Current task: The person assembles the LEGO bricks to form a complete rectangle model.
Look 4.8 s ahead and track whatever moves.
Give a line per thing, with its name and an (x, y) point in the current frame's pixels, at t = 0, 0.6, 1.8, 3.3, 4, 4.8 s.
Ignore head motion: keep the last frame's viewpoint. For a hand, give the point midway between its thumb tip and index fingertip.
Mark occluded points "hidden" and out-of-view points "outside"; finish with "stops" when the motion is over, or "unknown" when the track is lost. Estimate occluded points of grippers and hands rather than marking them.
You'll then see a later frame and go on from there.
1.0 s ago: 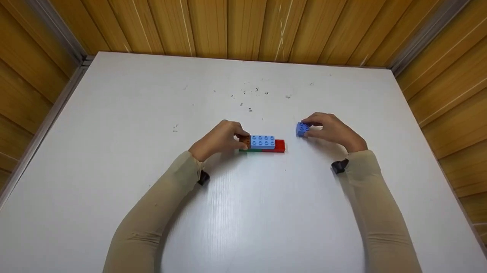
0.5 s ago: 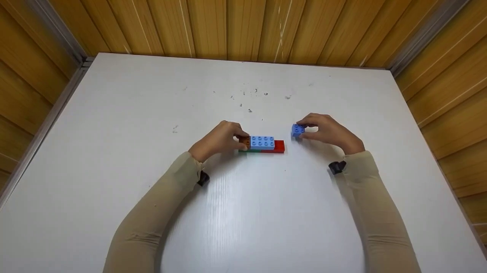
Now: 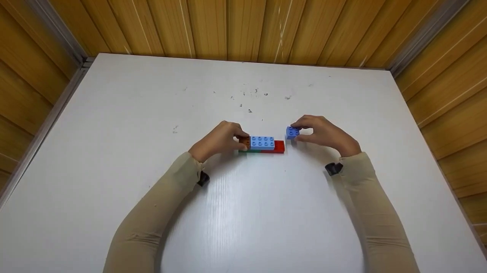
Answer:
small blue square LEGO brick: (292, 133) (287, 136) (281, 142) stops
right hand: (297, 136) (292, 140) (285, 146) (283, 148) stops

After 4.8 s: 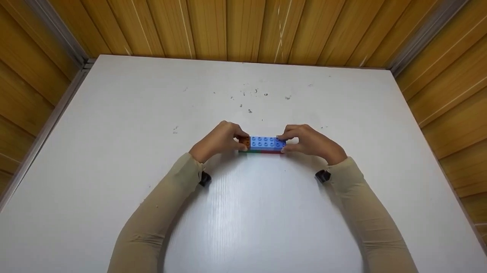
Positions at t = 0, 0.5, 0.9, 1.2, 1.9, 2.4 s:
small blue square LEGO brick: (279, 143) (280, 143) (279, 143) (279, 140) (278, 128) (276, 121)
multicolored LEGO brick assembly: (262, 145) (262, 145) (262, 145) (261, 142) (260, 132) (260, 125)
left hand: (252, 146) (252, 146) (252, 146) (252, 142) (250, 127) (249, 120)
right hand: (283, 149) (283, 149) (283, 148) (282, 144) (282, 129) (282, 121)

